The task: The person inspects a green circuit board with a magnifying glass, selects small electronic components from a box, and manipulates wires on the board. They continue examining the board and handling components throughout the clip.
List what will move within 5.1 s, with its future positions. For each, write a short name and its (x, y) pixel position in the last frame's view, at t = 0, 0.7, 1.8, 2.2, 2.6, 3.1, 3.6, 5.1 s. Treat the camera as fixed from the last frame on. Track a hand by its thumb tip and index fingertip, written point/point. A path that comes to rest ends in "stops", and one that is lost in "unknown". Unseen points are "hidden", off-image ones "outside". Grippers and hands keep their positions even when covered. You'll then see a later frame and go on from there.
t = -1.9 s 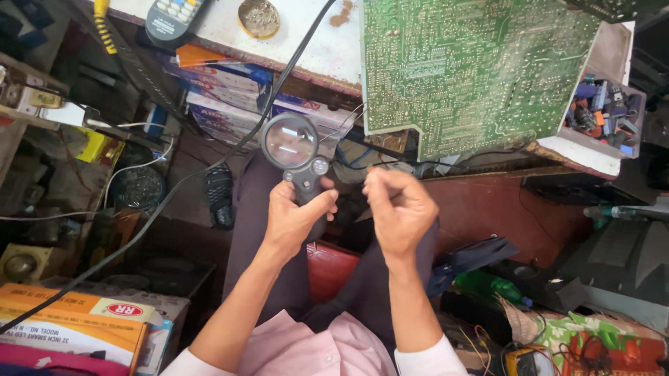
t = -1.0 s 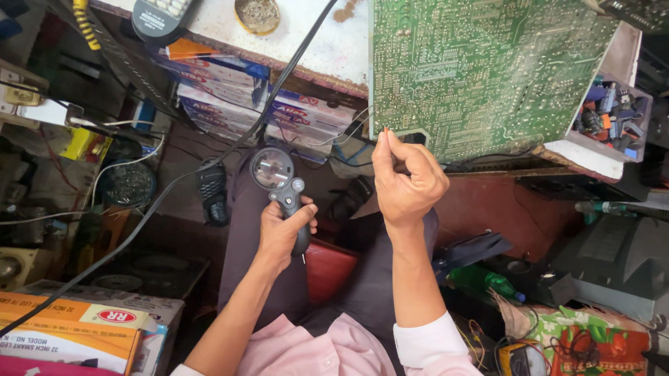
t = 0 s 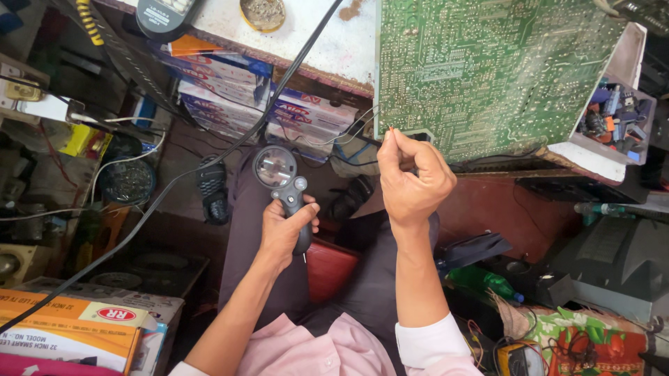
black handheld magnifying glass: (283, 187) (285, 190) (287, 190) (287, 189) (319, 188) (396, 163) (397, 168) (400, 163)
left hand: (320, 200)/(315, 192) (322, 203)/(317, 196) (324, 204)/(319, 196) (323, 203)/(319, 196) (338, 213)/(339, 205) (385, 200)/(385, 186) (387, 206)/(389, 187) (390, 203)/(394, 187)
right hand: (389, 133)/(395, 131) (395, 139)/(400, 137) (395, 140)/(401, 138) (395, 137)/(402, 137) (391, 136)/(397, 137) (390, 149)/(405, 132) (392, 157)/(408, 152) (392, 159)/(411, 150)

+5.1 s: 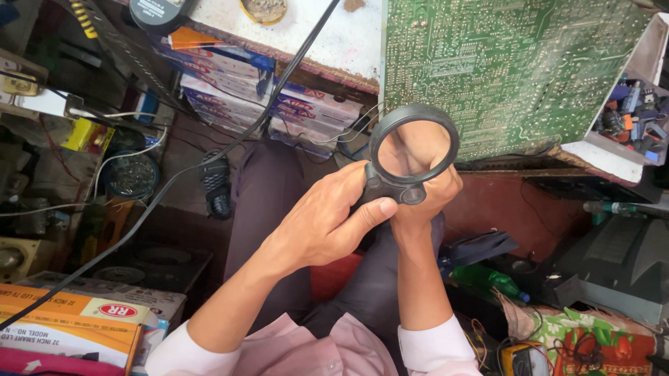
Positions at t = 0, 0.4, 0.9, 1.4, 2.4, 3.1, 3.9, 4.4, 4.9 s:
black handheld magnifying glass: (405, 160) (408, 158) (413, 159) (417, 160) (419, 156) (421, 148) (421, 148) (414, 174) (426, 177)
left hand: (393, 204)/(398, 185) (396, 203)/(399, 184) (400, 203)/(402, 187) (402, 203)/(405, 183) (406, 201)/(412, 179) (407, 193)/(417, 172) (406, 194)/(413, 175) (398, 215)/(405, 193) (411, 220)/(414, 202)
right hand: (396, 154)/(416, 143) (393, 153)/(415, 148) (393, 151)/(417, 157) (398, 152)/(412, 159) (392, 153)/(406, 151) (396, 157)/(402, 143) (393, 153)/(405, 140) (377, 207)/(372, 198) (358, 216)/(349, 192)

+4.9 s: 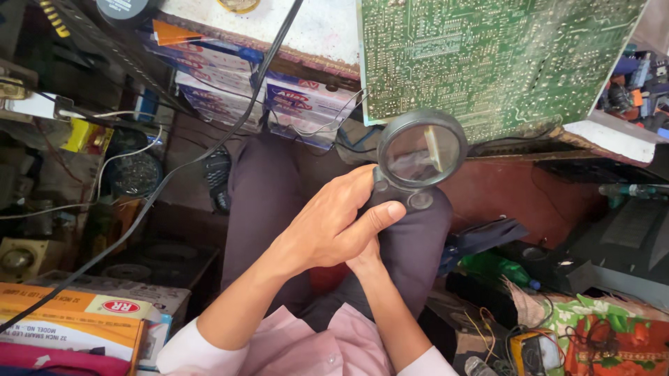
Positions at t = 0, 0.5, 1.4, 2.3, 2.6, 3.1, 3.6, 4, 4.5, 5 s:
black handheld magnifying glass: (414, 164) (412, 162) (397, 164) (395, 163) (392, 163) (396, 164) stops
left hand: (399, 210)/(403, 190) (396, 210)/(404, 189) (383, 210)/(388, 187) (381, 208)/(388, 186) (378, 207)/(385, 183) (382, 207)/(386, 185) (384, 210)/(392, 190) (387, 208)/(397, 188) (383, 209)/(389, 189) (383, 210)/(390, 190)
right hand: (352, 206)/(343, 182) (352, 204)/(343, 181) (336, 212)/(339, 185) (326, 215)/(336, 185) (340, 209)/(342, 179) stops

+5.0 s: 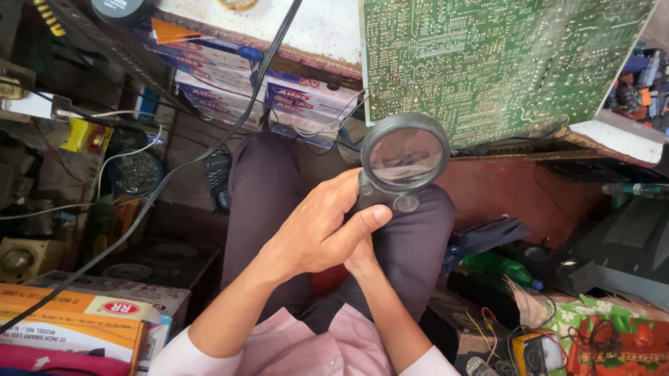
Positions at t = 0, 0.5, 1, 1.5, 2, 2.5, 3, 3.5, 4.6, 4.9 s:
black handheld magnifying glass: (399, 168) (409, 165) (406, 164) (417, 163) (417, 163) (418, 161) (415, 162) (418, 162) stops
left hand: (385, 214)/(392, 194) (393, 212)/(402, 186) (390, 212)/(401, 188) (398, 212)/(407, 188) (400, 211)/(404, 188) (401, 209)/(407, 184) (402, 209)/(410, 181) (401, 209)/(407, 187) stops
right hand: (336, 212)/(338, 182) (341, 212)/(341, 185) (339, 211)/(340, 184) (347, 209)/(336, 182) (350, 208)/(337, 181) (357, 204)/(351, 182) (438, 177)/(436, 169) (433, 131)/(433, 124) (421, 124)/(435, 123) (425, 118)/(427, 114)

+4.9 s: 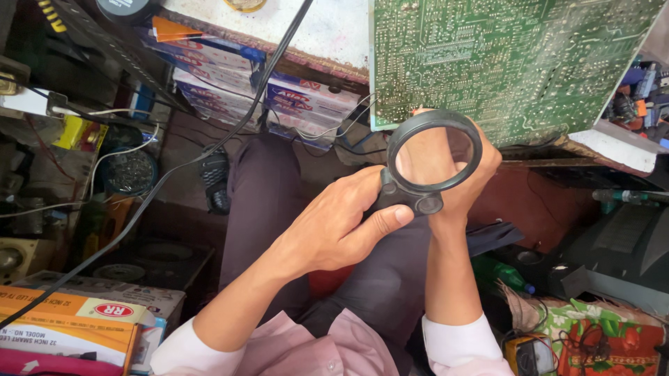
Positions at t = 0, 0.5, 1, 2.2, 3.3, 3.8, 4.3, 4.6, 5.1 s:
black handheld magnifying glass: (424, 165) (425, 164) (426, 163) (290, 210) (282, 183) (284, 179) (282, 177) (284, 175) (288, 174)
left hand: (408, 214)/(413, 190) (408, 212)/(415, 185) (409, 210)/(413, 183) (304, 215)/(302, 213) (300, 181)/(298, 199) (300, 178)/(299, 194) (299, 176)/(298, 197) (302, 174)/(301, 199) (307, 170)/(303, 196)
right hand: (426, 121)/(429, 117) (424, 117)/(429, 114) (423, 112)/(428, 114) (465, 236)/(462, 227) (632, 100)/(641, 96) (608, 110)/(615, 104) (641, 88)/(641, 84) (604, 83)/(603, 77) (655, 85)/(648, 83)

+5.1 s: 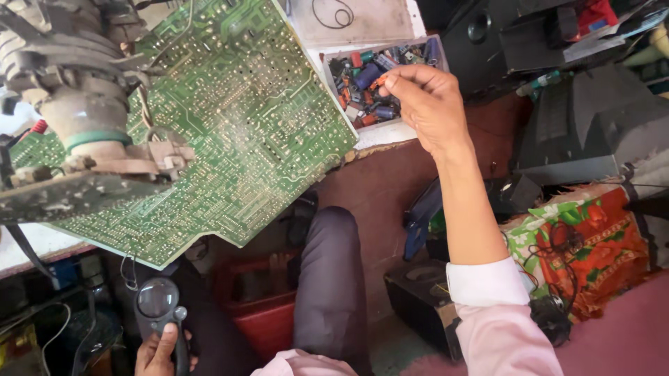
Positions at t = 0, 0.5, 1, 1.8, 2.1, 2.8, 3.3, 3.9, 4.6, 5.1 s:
black handheld magnifying glass: (163, 313) (164, 313) (163, 313) (163, 312) (164, 312) (163, 311) (164, 307) (167, 300) stops
small orange capacitor: (380, 81) (390, 87) (398, 86) (398, 80) (396, 80) (391, 81) hidden hidden hidden hidden
left hand: (177, 300)/(194, 316) (178, 300)/(196, 316) (177, 298)/(196, 316) (175, 296)/(195, 315) (176, 296)/(198, 315) (175, 297)/(196, 315) (177, 294)/(194, 305) (183, 279)/(202, 296) (184, 286)/(201, 304) (185, 287)/(202, 304)
right hand: (394, 81)/(388, 82) (399, 80)/(403, 83) (402, 78)/(404, 76) (403, 75)/(392, 64) (399, 79)/(389, 66) (394, 81)/(386, 70) (426, 82)/(427, 64) (384, 95)/(379, 82) (362, 125)/(366, 82) (405, 91)/(406, 80)

